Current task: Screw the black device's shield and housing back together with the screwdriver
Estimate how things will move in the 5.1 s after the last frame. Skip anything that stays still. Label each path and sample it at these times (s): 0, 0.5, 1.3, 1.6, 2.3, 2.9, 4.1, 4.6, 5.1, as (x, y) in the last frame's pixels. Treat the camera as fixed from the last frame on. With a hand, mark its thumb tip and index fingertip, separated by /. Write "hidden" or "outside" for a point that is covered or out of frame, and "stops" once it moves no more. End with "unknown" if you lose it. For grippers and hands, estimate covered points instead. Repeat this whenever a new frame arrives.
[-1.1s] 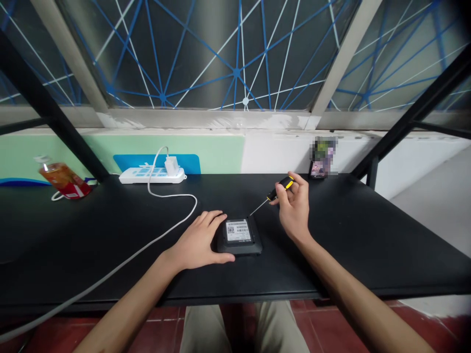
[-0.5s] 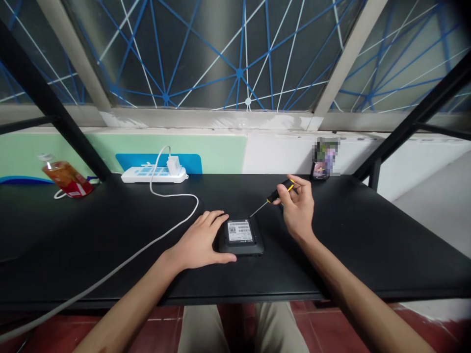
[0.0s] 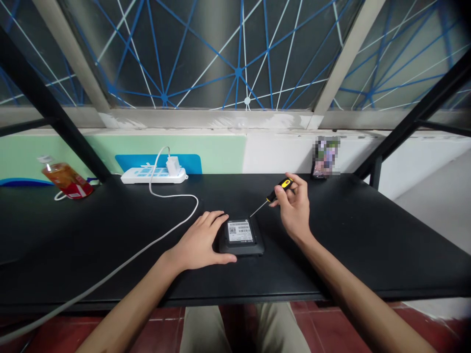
black and yellow screwdriver: (274, 195) (272, 193) (273, 196) (273, 195) (274, 194) (273, 194) (269, 205) stops
right hand: (276, 187)/(286, 174) (279, 187)/(284, 173) (276, 189)/(285, 176) (285, 189)/(286, 174) (285, 187)/(286, 175) (281, 187)/(286, 174) (270, 194)/(278, 180) stops

